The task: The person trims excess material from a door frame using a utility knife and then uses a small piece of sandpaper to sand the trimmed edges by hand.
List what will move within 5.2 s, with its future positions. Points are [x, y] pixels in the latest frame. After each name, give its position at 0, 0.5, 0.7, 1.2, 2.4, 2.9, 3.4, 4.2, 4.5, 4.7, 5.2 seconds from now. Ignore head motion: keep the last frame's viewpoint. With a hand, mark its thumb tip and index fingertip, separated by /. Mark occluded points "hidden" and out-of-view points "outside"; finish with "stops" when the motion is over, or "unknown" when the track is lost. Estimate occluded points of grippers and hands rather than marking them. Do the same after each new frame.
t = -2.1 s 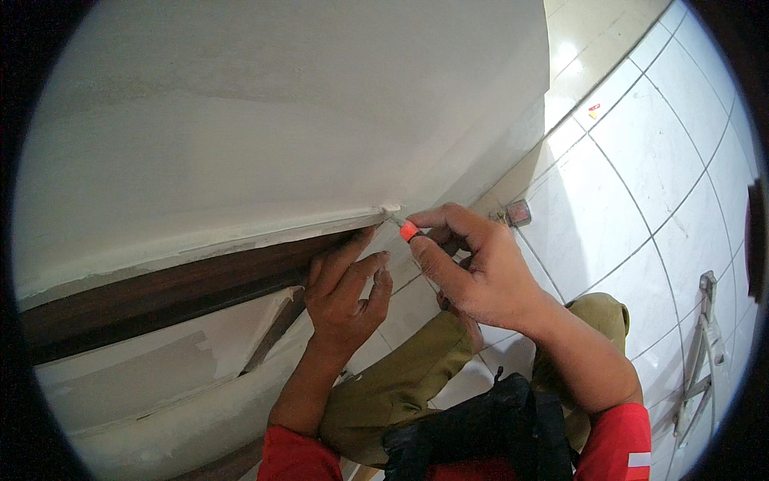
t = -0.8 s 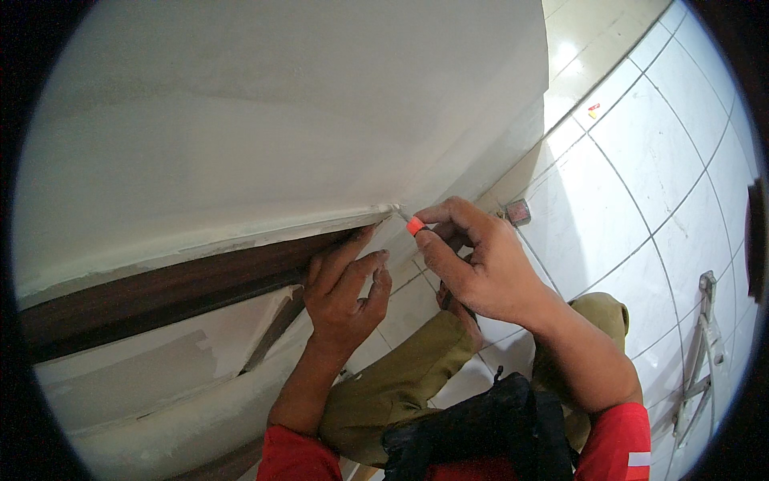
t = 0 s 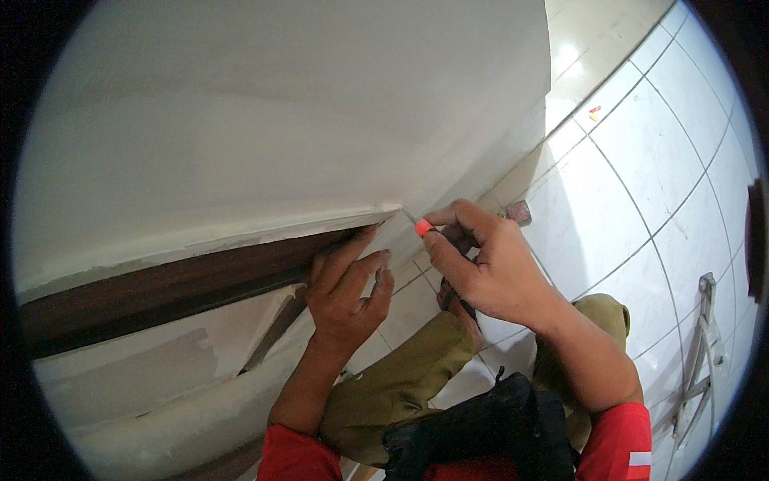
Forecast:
orange and black utility knife: [445, 248] [442, 245] [450, 243] [456, 236] [428, 264] [435, 264] [443, 261] [428, 266] [432, 263] [430, 264] [439, 269]
right hand: [433, 242]/[436, 227] [428, 243]/[429, 228] [435, 241]/[438, 229] [435, 233]/[439, 226] [420, 237]/[429, 252] [427, 229]/[434, 253] [430, 224]/[435, 247] [419, 232]/[427, 254] [420, 226]/[427, 249] [419, 221]/[423, 246] [424, 218]/[422, 265]

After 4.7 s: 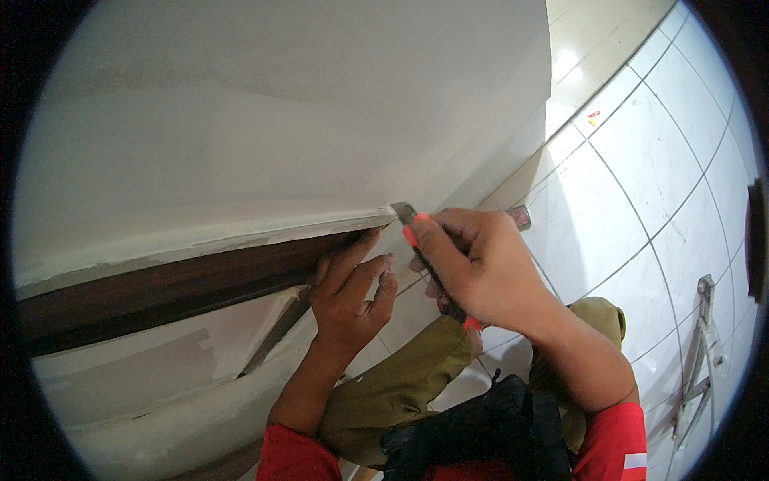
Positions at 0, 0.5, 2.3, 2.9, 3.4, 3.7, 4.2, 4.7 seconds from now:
orange and black utility knife: [433, 265] [441, 270] [448, 269] [441, 274] stops
right hand: [422, 222]/[425, 247] [427, 219]/[424, 266] [428, 213]/[421, 261] [420, 217]/[413, 265] [421, 219]/[415, 266] stops

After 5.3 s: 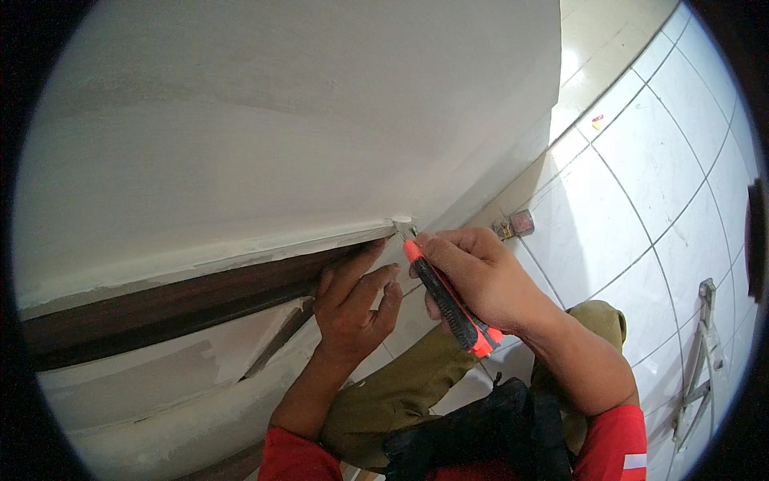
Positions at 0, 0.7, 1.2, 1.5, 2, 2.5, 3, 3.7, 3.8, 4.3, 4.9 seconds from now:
orange and black utility knife: [443, 290] [446, 286] [461, 269] [441, 277] [442, 279] [442, 279] [442, 280] [442, 285] [445, 293] [443, 279] [452, 283]
right hand: [424, 234]/[420, 282] [428, 232]/[421, 281] [446, 213]/[437, 255] [422, 224]/[414, 250] [419, 223]/[409, 265] [418, 221]/[406, 266] [415, 220]/[401, 258] [415, 227]/[410, 276] [416, 230]/[410, 276] [419, 221]/[407, 258] [429, 228]/[420, 267]

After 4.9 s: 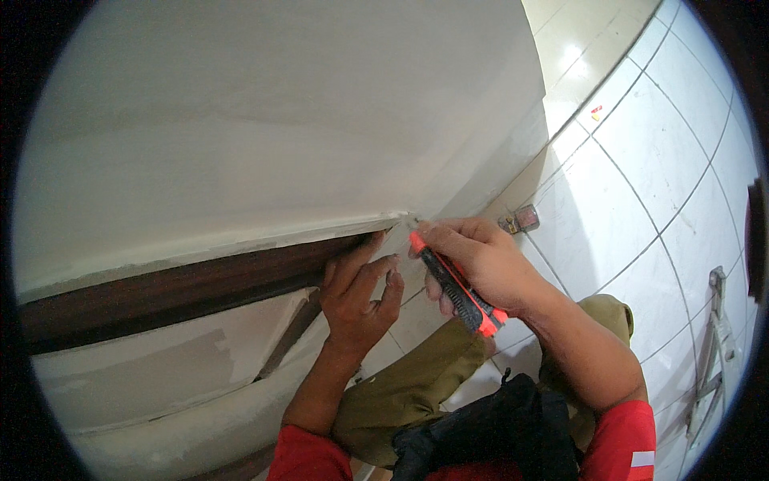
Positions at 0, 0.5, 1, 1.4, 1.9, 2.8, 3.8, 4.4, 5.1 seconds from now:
orange and black utility knife: [449, 277] [453, 238] [446, 242] [448, 241] [462, 212] [522, 177] [536, 180] [523, 181] [472, 223]
left hand: [390, 273]/[391, 260] [388, 271]/[393, 261] [387, 272]/[392, 261] [388, 274]/[393, 263] [390, 272]/[394, 261] [390, 262]/[381, 219] [381, 250]/[369, 203] [380, 253]/[366, 204] [417, 293]/[399, 263]
right hand: [424, 224]/[419, 262] [427, 236]/[425, 230] [420, 244]/[425, 234] [420, 244]/[428, 236] [439, 220]/[446, 206] [499, 175]/[516, 187] [520, 177]/[533, 191] [507, 181]/[523, 196] [450, 219]/[451, 220]

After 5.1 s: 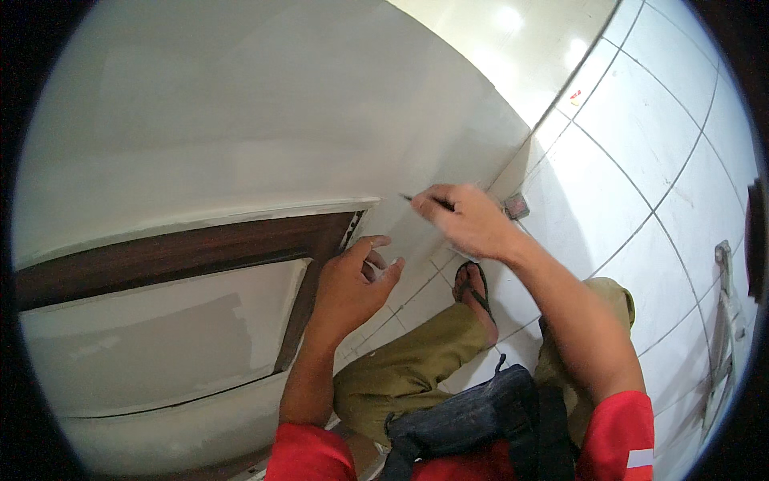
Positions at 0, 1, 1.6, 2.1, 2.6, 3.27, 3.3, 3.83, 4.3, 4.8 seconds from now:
orange and black utility knife: [442, 206] [422, 211] [423, 214] [427, 211] [427, 212] [427, 209] [428, 209] [420, 210] [423, 211] [426, 210]
left hand: [398, 268]/[384, 245] [377, 243]/[355, 223] [379, 246]/[358, 222] stops
right hand: [418, 202]/[427, 206] [391, 211]/[403, 215] [393, 212]/[403, 219] [395, 210]/[405, 216] [395, 210]/[412, 218] [397, 210]/[411, 216] [397, 209]/[410, 216] [389, 210]/[402, 214] [396, 212]/[410, 218] [396, 209]/[411, 215]

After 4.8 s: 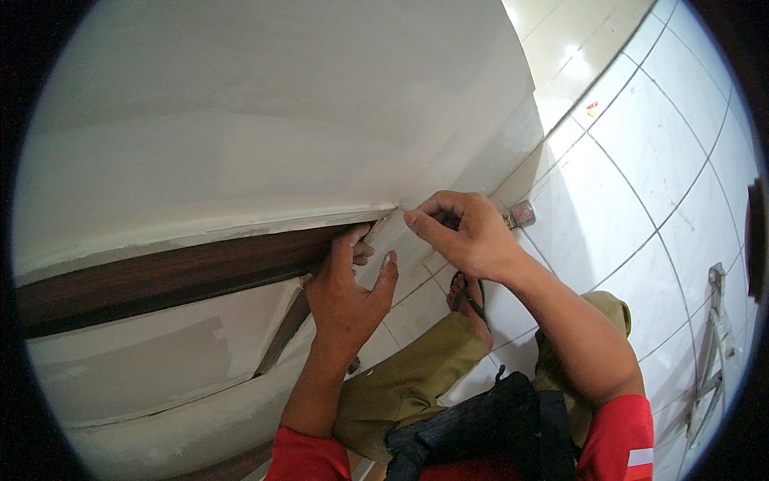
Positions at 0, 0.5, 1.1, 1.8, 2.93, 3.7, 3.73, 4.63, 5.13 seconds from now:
orange and black utility knife: [446, 220] [450, 221] [461, 206] [441, 197] [446, 193] [441, 201] [439, 197] [442, 197] [474, 199]
right hand: [413, 217]/[425, 224] [415, 219]/[429, 225] [429, 202]/[439, 209] [437, 205]/[434, 185] [442, 202]/[444, 187] [440, 201]/[437, 191] [440, 200]/[437, 190] [442, 197]/[438, 189] [466, 206]/[471, 193]

